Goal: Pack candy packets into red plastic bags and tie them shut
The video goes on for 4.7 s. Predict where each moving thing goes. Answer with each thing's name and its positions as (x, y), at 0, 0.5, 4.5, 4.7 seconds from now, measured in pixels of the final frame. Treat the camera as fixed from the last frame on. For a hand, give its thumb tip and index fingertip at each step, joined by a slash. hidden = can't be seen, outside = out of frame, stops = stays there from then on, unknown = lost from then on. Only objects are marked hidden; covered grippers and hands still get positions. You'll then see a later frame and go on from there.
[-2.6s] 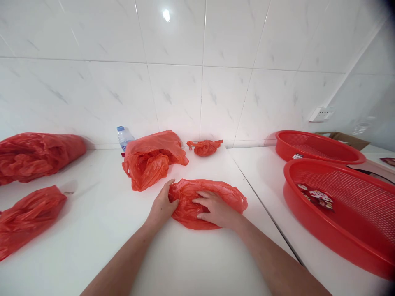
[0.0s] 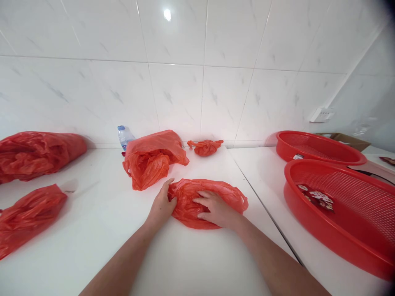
red plastic bag: (205, 204) (205, 204) (213, 210) (213, 209)
bunch of candy packets: (317, 198) (317, 198) (304, 168) (279, 160)
left hand: (175, 197)/(174, 180) (175, 196)/(174, 180) (177, 187)/(172, 183) (178, 188)/(174, 183)
right hand: (198, 216)/(192, 200) (198, 216)/(192, 200) (295, 160)/(291, 159) (270, 162)/(264, 157)

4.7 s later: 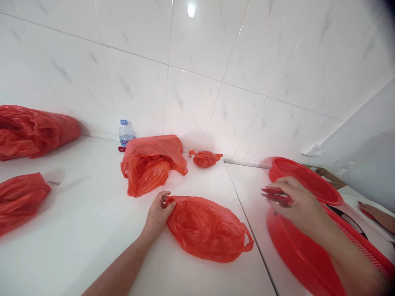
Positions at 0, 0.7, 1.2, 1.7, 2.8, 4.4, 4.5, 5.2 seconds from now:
red plastic bag: (207, 229) (203, 219) (207, 220) (204, 218) (207, 219) (212, 205) (212, 205) (209, 204)
bunch of candy packets: (278, 197) (203, 218) (206, 216) (206, 216) (206, 216) hidden hidden hidden
red plastic colander basket: (318, 257) (318, 257) (318, 257) (346, 256) (309, 181) stops
left hand: (175, 201)/(171, 194) (175, 203)/(172, 196) (176, 204)/(173, 197) (179, 203)/(174, 196) (178, 206)/(173, 195) (184, 222)/(172, 192) (195, 222)/(186, 197) (191, 206)/(189, 190)
right hand: (271, 199)/(266, 192) (211, 225)/(202, 205) (283, 232)/(288, 216) (283, 266)/(276, 250) (248, 238)/(251, 220) (245, 214)/(250, 197) (230, 216)/(230, 199) (239, 202)/(236, 187)

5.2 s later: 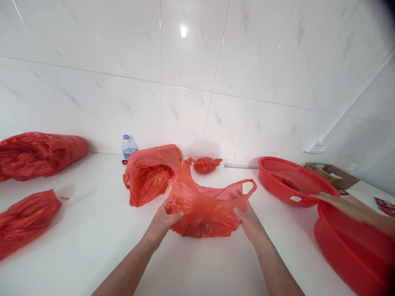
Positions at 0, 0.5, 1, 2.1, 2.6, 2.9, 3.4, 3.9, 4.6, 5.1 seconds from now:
red plastic bag: (205, 209) (195, 217) (199, 227) (203, 235) (202, 238) (203, 238) (204, 241) (206, 243) (213, 228) (213, 242)
left hand: (187, 212)/(186, 197) (175, 206)/(175, 204) (185, 209)/(189, 210) (199, 208)/(199, 207) (198, 213)/(196, 197) (195, 210)/(197, 209) (195, 210)/(195, 213) (200, 219)/(201, 218) (207, 249)/(218, 256) (215, 251)/(209, 215)
right hand: (235, 205)/(233, 190) (222, 200)/(219, 198) (219, 196)/(219, 203) unknown

